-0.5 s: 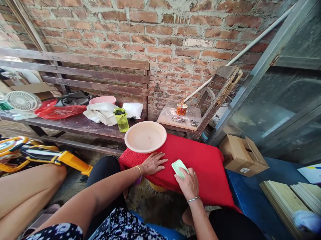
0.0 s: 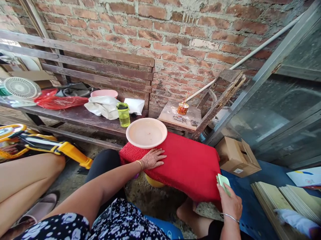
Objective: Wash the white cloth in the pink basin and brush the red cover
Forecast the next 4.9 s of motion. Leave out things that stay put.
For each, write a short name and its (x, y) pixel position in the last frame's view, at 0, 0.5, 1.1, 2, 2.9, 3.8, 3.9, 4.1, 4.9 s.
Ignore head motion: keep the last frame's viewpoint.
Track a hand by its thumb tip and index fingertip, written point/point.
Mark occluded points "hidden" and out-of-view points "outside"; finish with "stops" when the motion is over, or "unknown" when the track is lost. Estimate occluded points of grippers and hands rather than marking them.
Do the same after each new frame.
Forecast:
light green scrub brush: (224, 185) (199, 173) (193, 171) (190, 160) (179, 150) (192, 147) (192, 146) (169, 138) (185, 143)
right hand: (221, 183)/(224, 185) (195, 176)/(199, 172) (190, 176)/(194, 171) (188, 165)/(191, 162) (177, 154)/(180, 152) (186, 148)/(190, 148) (187, 147)/(191, 147) (168, 141)/(170, 139) (183, 146)/(186, 145)

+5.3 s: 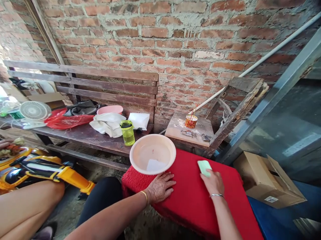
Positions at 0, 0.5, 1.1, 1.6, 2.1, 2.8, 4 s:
light green scrub brush: (205, 167) (192, 163) (219, 168) (198, 157) (196, 166) (224, 182) (182, 170)
right hand: (202, 174)/(205, 171) (191, 169)/(194, 166) (214, 171)/(219, 171) (196, 163)/(198, 160) (193, 173)/(197, 170) (218, 186)/(223, 185) (179, 179)/(183, 173)

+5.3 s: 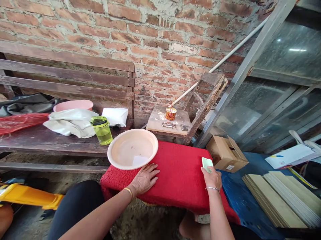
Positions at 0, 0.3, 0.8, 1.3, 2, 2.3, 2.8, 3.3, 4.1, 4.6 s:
light green scrub brush: (208, 165) (169, 157) (208, 161) (167, 153) (170, 160) (186, 163) (169, 170) (164, 174) (171, 177) (209, 175)
right hand: (202, 166)/(206, 166) (169, 163)/(171, 159) (202, 162)/(207, 163) (167, 159)/(169, 155) (169, 166)/(171, 163) (182, 168)/(185, 165) (168, 177)/(170, 173) (164, 185)/(167, 177) (170, 187)/(172, 179) (203, 180)/(206, 178)

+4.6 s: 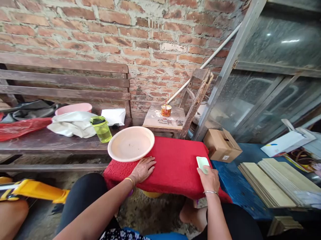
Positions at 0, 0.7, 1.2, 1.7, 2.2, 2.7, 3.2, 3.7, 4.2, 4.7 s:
light green scrub brush: (203, 164) (208, 167) (195, 167) (175, 170) (183, 168) (200, 169) (197, 167) (175, 171) (200, 166) (206, 167)
right hand: (198, 168)/(201, 167) (201, 169)/(206, 168) (193, 173)/(195, 170) (176, 179)/(177, 173) (182, 176)/(184, 172) (195, 173)/(197, 171) (194, 174)/(196, 171) (176, 179)/(176, 174) (196, 172)/(199, 170) (200, 172)/(203, 170)

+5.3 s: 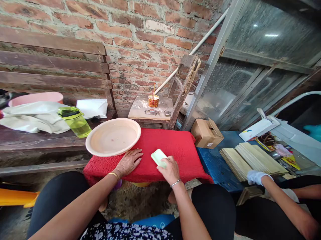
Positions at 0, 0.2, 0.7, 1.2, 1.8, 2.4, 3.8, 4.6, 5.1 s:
light green scrub brush: (160, 159) (187, 154) (159, 157) (181, 152) (197, 155) (185, 155) (171, 158) (153, 162) (158, 158)
left hand: (140, 158)/(143, 154) (140, 158)/(144, 154) (140, 158)/(144, 154) (141, 158)/(144, 154) (140, 158)/(144, 154) (141, 158)/(145, 154) (142, 161)/(144, 156) (124, 164)/(124, 162) (122, 163)/(123, 160)
right hand: (159, 167)/(161, 161) (183, 159)/(186, 156) (160, 165)/(161, 160) (178, 158)/(181, 155) (191, 158)/(195, 157) (181, 161)/(185, 158) (168, 163)/(174, 158) (149, 168)/(156, 163) (153, 163)/(160, 160)

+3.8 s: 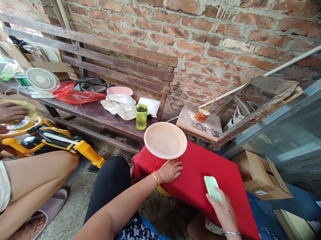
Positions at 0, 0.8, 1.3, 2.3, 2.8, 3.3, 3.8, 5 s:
light green scrub brush: (213, 189) (192, 182) (198, 181) (203, 173) (196, 167) (188, 167) (198, 167) (203, 162)
left hand: (179, 174)/(182, 169) (164, 169)/(162, 166) (163, 167)/(162, 164) (163, 168)/(163, 165) (168, 172)/(169, 168) (179, 178)/(180, 168) stops
right hand: (209, 193)/(213, 189) (188, 187)/(192, 184) (194, 185)/(199, 183) (197, 175)/(202, 175) (193, 171)/(197, 170) (188, 173)/(190, 170) (195, 172)/(199, 171) (200, 165)/(203, 166)

